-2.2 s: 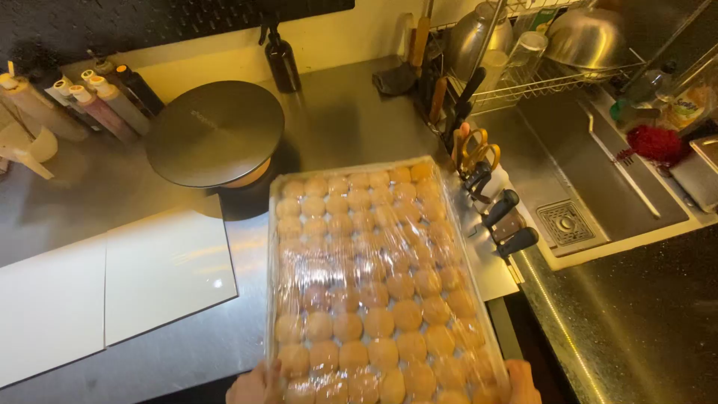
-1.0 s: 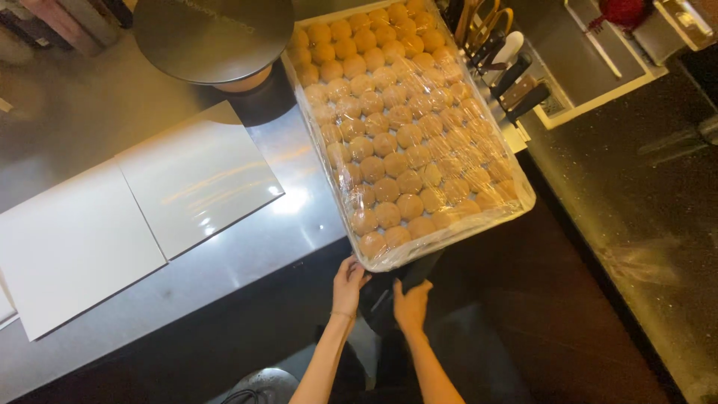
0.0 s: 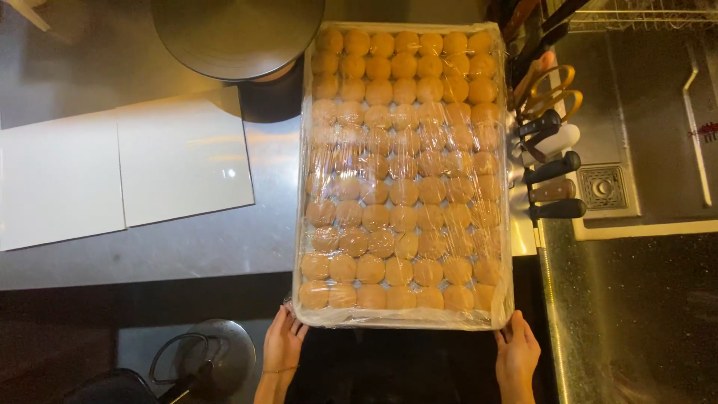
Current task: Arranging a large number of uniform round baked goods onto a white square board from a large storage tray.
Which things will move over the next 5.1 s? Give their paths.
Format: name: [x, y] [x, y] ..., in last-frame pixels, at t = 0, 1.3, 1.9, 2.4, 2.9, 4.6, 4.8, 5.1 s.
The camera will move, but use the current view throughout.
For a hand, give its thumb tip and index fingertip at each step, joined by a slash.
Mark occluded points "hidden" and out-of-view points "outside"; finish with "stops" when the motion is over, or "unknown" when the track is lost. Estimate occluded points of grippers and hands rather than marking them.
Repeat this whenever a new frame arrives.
clear plastic wrap: [404, 185] [381, 180] [392, 182] [388, 191] [412, 177] [517, 126] stops
white square board: [184, 157] [184, 157] [184, 157] [184, 157] [184, 157] [184, 157] [184, 157] [129, 145]
round golden bun: [324, 239] [324, 239] [324, 239] [324, 239] [324, 239] [324, 239] [315, 226] [309, 230]
left hand: [281, 309]/[292, 303] [309, 316]/[303, 311] [295, 268]/[300, 261] [275, 285]/[278, 287] [382, 293]/[390, 289] unknown
right hand: [518, 316]/[510, 311] [303, 288]/[308, 281] [314, 302]/[316, 290] [320, 329]/[327, 303] [379, 324]/[423, 294] [340, 226]/[350, 211] [312, 234]/[328, 216] [315, 235]/[329, 219]

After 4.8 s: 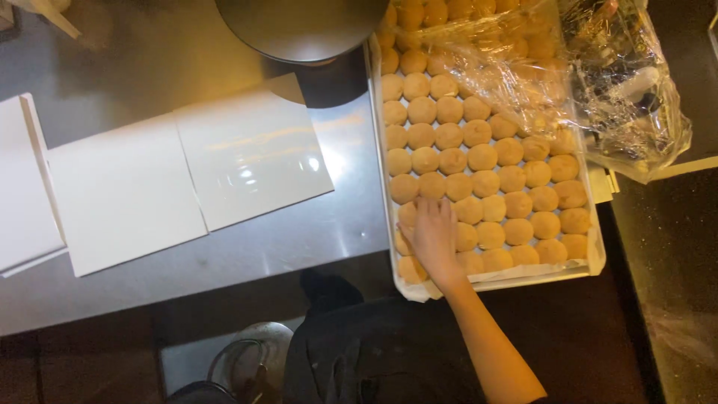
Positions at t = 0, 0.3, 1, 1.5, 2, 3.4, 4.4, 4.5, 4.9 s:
white square board: [252, 153] [224, 166] [278, 234] [286, 228] [302, 236] [311, 225] stops
round golden bun: [408, 214] [403, 219] [408, 218] [444, 214] [423, 217] [259, 188] [270, 185] [270, 185] [248, 191]
round golden bun: [432, 185] [432, 185] [432, 185] [432, 185] [432, 185] [432, 185] [437, 193] [434, 194] [404, 183]
left hand: [180, 368]/[190, 333] [240, 222]/[238, 209] [287, 243]/[279, 220] [284, 226]/[268, 190] [281, 258]/[247, 230] [272, 200]/[247, 176] [284, 244]/[264, 231] [273, 245]/[255, 233] [261, 206]/[236, 182]
right hand: [398, 224]/[414, 203] [391, 225]/[407, 206] [394, 224]/[409, 201] [438, 210]/[446, 195] [410, 221]/[421, 203] [433, 236]/[439, 228] [430, 208]/[441, 177] [427, 207]/[441, 175] [387, 193]/[407, 164]

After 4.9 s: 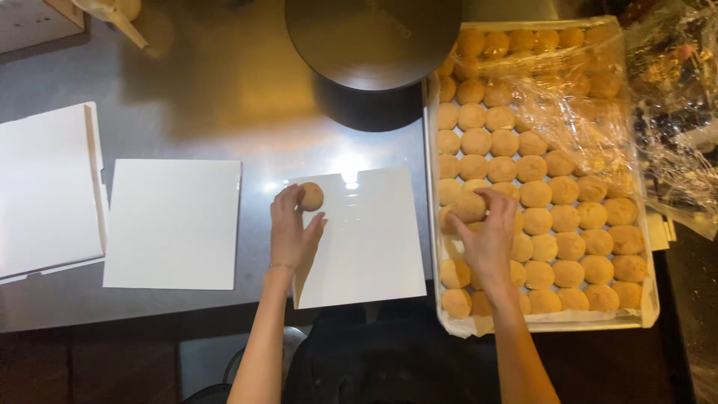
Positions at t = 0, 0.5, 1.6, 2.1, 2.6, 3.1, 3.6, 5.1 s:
round golden bun: [310, 196] [251, 186] [311, 191] [321, 190] stops
round golden bun: [468, 206] [308, 189] [339, 190] [340, 189] [352, 187] stops
round golden bun: [487, 244] [487, 244] [487, 244] [487, 244] [494, 251] [492, 251] [496, 246] [376, 257]
left hand: [318, 213]/[298, 186] [269, 195]/[244, 172] [318, 208]/[307, 172] [355, 224]/[355, 191] [354, 233]/[345, 208] [325, 239]/[315, 218] [265, 256]/[248, 236] [340, 305]/[330, 283]
right hand: [450, 214]/[476, 188] [312, 206]/[299, 175] [334, 207]/[341, 175] [450, 232]/[458, 218] [482, 259]/[499, 243] [480, 257]/[500, 246] [481, 249]/[505, 237] [363, 272]/[378, 244]

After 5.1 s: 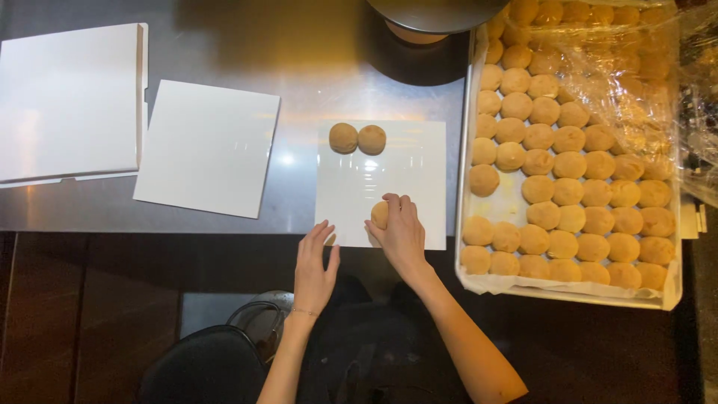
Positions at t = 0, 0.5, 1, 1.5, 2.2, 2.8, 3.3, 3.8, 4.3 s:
round golden bun: [570, 165] [570, 165] [570, 165] [570, 165] [570, 165] [572, 186] [567, 185] [489, 201] [329, 220]
left hand: [341, 248]/[334, 226] [339, 248]/[340, 217] [360, 247]/[358, 211] [381, 248]/[377, 197] [420, 257]/[408, 231] [416, 259]/[402, 240] [403, 259]/[387, 240] [400, 253]/[383, 226] [338, 234]/[325, 201]
right hand: [368, 223]/[386, 199] [364, 238]/[371, 199] [374, 245]/[388, 203] [556, 268]/[572, 248] [586, 207]/[597, 192] [570, 194]/[598, 172] [562, 196]/[592, 167] [485, 214]/[506, 181] [359, 235]/[372, 190]

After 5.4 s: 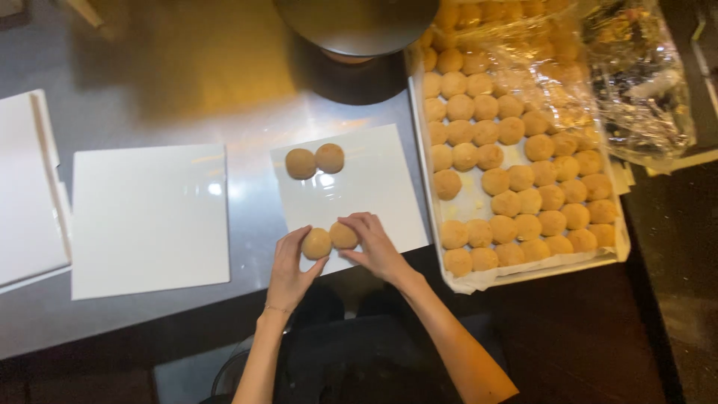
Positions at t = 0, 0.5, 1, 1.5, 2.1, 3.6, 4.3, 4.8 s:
round golden bun: [343, 235] [359, 229] [359, 229] [359, 229] [342, 234] [343, 228] [340, 235] [351, 232]
round golden bun: [460, 132] [460, 132] [456, 130] [459, 126] [373, 226] [371, 221] [366, 227] [377, 225]
left hand: [328, 259]/[309, 226] [356, 256]/[342, 224] [352, 260]/[334, 247] [337, 254]/[318, 241] [352, 252]/[340, 216] [326, 253]/[308, 216] [351, 250]/[333, 211] [318, 239]/[298, 225]
right hand: [341, 255]/[341, 218] [477, 154]/[489, 138] [448, 140]/[465, 114] [452, 137]/[467, 110] [368, 234]/[376, 207] [369, 242]/[374, 202] [367, 245]/[364, 206] [423, 231]/[433, 202]

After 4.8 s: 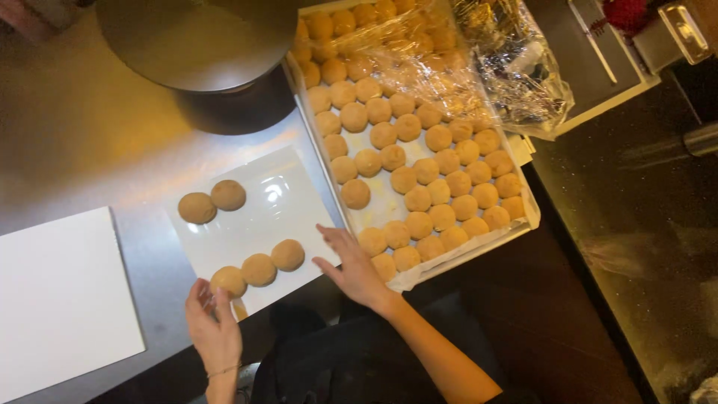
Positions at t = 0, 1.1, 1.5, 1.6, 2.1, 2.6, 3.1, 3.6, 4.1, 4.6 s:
round golden bun: [258, 269] [258, 269] [258, 269] [258, 269] [258, 269] [258, 269] [258, 269] [258, 269] [267, 264] [277, 258]
round golden bun: [228, 282] [228, 282] [228, 282] [228, 282] [228, 282] [228, 282] [228, 282] [228, 282] [228, 282] [245, 275]
round golden bun: [287, 255] [287, 255] [287, 255] [287, 255] [293, 249] [297, 249] [301, 250] [301, 250] [301, 250] hidden
round golden bun: [439, 138] [441, 128] [417, 132] [358, 185] [310, 237] [324, 232] stops
round golden bun: [404, 180] [404, 180] [404, 180] [404, 180] [404, 180] [404, 180] [412, 178] [406, 169] [224, 247] [221, 251]
left hand: [221, 290]/[199, 280] [252, 324]/[220, 326] [258, 296]/[233, 287] [287, 275]/[264, 257] [295, 262]/[282, 234] [334, 261]/[320, 226] [332, 260]/[316, 239] [243, 295]/[219, 284] [201, 257]/[205, 247] [253, 290]/[212, 271]
right hand: [323, 256]/[327, 224] [434, 137]/[441, 112] [408, 151]/[413, 122] [361, 204]/[353, 173] [314, 253]/[291, 227] [392, 192]/[400, 170] [412, 187]/[418, 153] [392, 182]/[404, 153] [207, 260]/[215, 230] [263, 288]/[244, 242]

